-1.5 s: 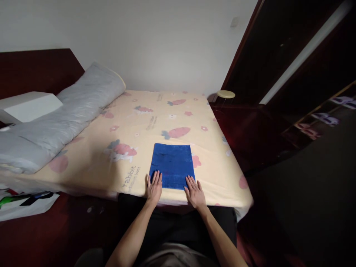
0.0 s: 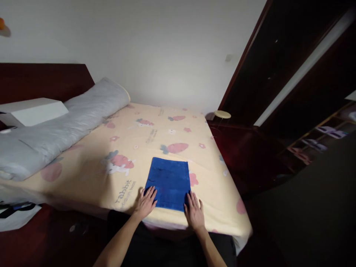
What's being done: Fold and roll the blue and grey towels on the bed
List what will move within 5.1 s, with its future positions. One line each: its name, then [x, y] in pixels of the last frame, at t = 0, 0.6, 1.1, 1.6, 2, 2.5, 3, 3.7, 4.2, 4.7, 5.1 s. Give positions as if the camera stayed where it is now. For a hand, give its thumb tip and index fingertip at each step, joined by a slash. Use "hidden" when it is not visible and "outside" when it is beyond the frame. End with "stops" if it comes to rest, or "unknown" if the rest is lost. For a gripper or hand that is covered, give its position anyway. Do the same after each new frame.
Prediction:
left hand: [156, 201]/[159, 191] [147, 206]/[152, 204] [144, 203]/[152, 201] [142, 201]/[146, 201] [142, 199]/[145, 199] [143, 197]/[147, 196] [152, 198]/[153, 192] [155, 196]/[159, 194] [158, 196]/[163, 190] [158, 196]/[165, 188] [157, 198]/[166, 188]
right hand: [186, 204]/[186, 194] [189, 213]/[184, 209] [191, 213]/[186, 209] [190, 210]/[187, 209] [190, 206]/[187, 206] [191, 205]/[187, 203] [181, 204]/[178, 201] [177, 202]/[173, 197] [168, 201]/[164, 192] [167, 201]/[164, 191] [171, 193]/[172, 185]

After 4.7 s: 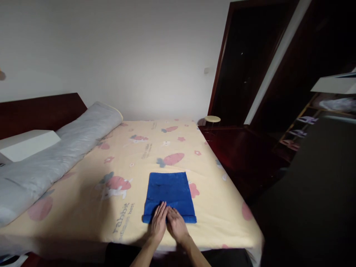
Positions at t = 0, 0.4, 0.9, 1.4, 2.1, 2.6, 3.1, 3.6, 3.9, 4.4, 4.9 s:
blue towel: [169, 196] [169, 196] [170, 196] [170, 196] [170, 196] [170, 196] [169, 197] [169, 197] [169, 203] stops
left hand: [160, 217]/[167, 206] [159, 219]/[167, 206] [158, 215]/[153, 201] [156, 213]/[157, 202] [155, 209]/[154, 198] [152, 210]/[153, 200] [154, 227]/[162, 217] [146, 222]/[154, 216] [147, 228]/[153, 227] [146, 227]/[151, 226] [163, 229]/[170, 225]
right hand: [170, 221]/[165, 209] [173, 210]/[173, 201] [178, 206]/[178, 198] [163, 205]/[161, 198] [182, 201]/[184, 194] [174, 224]/[170, 216] [180, 225]/[175, 215] [189, 220]/[186, 219] [191, 228]/[189, 228] [192, 228]/[189, 224] [177, 231]/[171, 226]

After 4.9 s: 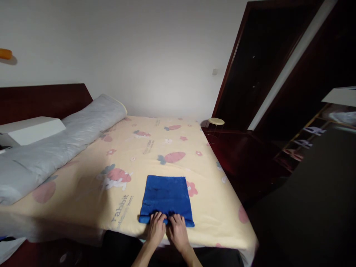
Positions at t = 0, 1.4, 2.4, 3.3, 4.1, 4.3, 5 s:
left hand: [159, 223]/[166, 219] [152, 210]/[154, 200] [158, 208]/[164, 198] [160, 226]/[167, 216] [148, 217]/[154, 210] [150, 210]/[154, 208] [156, 208]/[160, 205]
right hand: [173, 226]/[168, 221] [174, 209]/[174, 201] [168, 208]/[164, 199] [170, 228]/[165, 219] [186, 220]/[182, 216] [185, 215]/[183, 214] [175, 210]/[172, 206]

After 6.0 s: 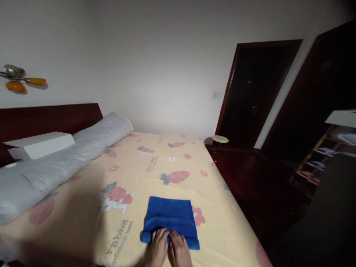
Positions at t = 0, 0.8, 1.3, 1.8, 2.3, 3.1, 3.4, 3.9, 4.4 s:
blue towel: [170, 222] [170, 221] [170, 222] [170, 219] [169, 221] [167, 232] stops
left hand: [161, 240]/[167, 230] [160, 232]/[163, 221] [150, 231]/[152, 224] [147, 245]/[156, 234] [148, 241]/[155, 233] [155, 254]/[163, 247] [155, 251]/[161, 246] [158, 246]/[159, 241] [152, 242]/[150, 233]
right hand: [171, 243]/[168, 233] [176, 233]/[174, 224] [186, 239]/[183, 229] [187, 244]/[184, 238] [190, 248]/[184, 241] [173, 260]/[167, 249] [174, 258]/[169, 242] [172, 255]/[168, 242] [180, 247]/[180, 236]

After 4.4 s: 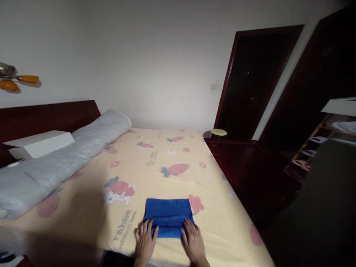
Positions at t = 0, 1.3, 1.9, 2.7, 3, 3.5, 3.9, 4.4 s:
left hand: [155, 228]/[153, 221] [153, 226]/[153, 221] [153, 222]/[155, 215] [152, 221]/[155, 215] [162, 223]/[166, 215] [161, 223]/[164, 215] [151, 211]/[153, 205] [148, 205]/[151, 203]
right hand: [181, 231]/[181, 222] [183, 227]/[182, 219] [178, 220]/[177, 213] [184, 220]/[182, 213] [178, 218]/[177, 212] [187, 204]/[186, 202] stops

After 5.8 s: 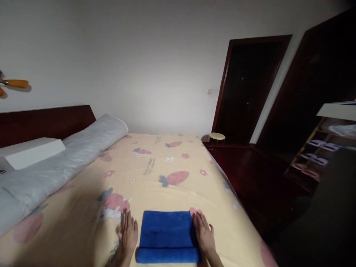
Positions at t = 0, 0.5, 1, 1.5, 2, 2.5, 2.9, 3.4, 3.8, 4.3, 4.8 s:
blue towel: [169, 236] [169, 234] [168, 232] [169, 226] [168, 224] [168, 224] [168, 225] [168, 226] [169, 226] [168, 224] [168, 234]
left hand: [133, 221]/[131, 211] outside/[158, 253] [149, 254]/[155, 247] [158, 238]/[162, 230] [154, 234]/[155, 223] [165, 233]/[168, 222] [157, 225]/[159, 213] [151, 223]/[152, 211] [155, 223]/[160, 213] [149, 247]/[160, 231] [150, 241]/[156, 234]
right hand: [198, 225]/[194, 214] [184, 266]/[175, 252] [187, 255]/[181, 252] [171, 247]/[166, 236] [177, 234]/[177, 224] [168, 234]/[164, 224] [177, 225]/[176, 215] [181, 221]/[181, 212] [184, 222]/[182, 213] [185, 243]/[181, 232] [186, 245]/[183, 239]

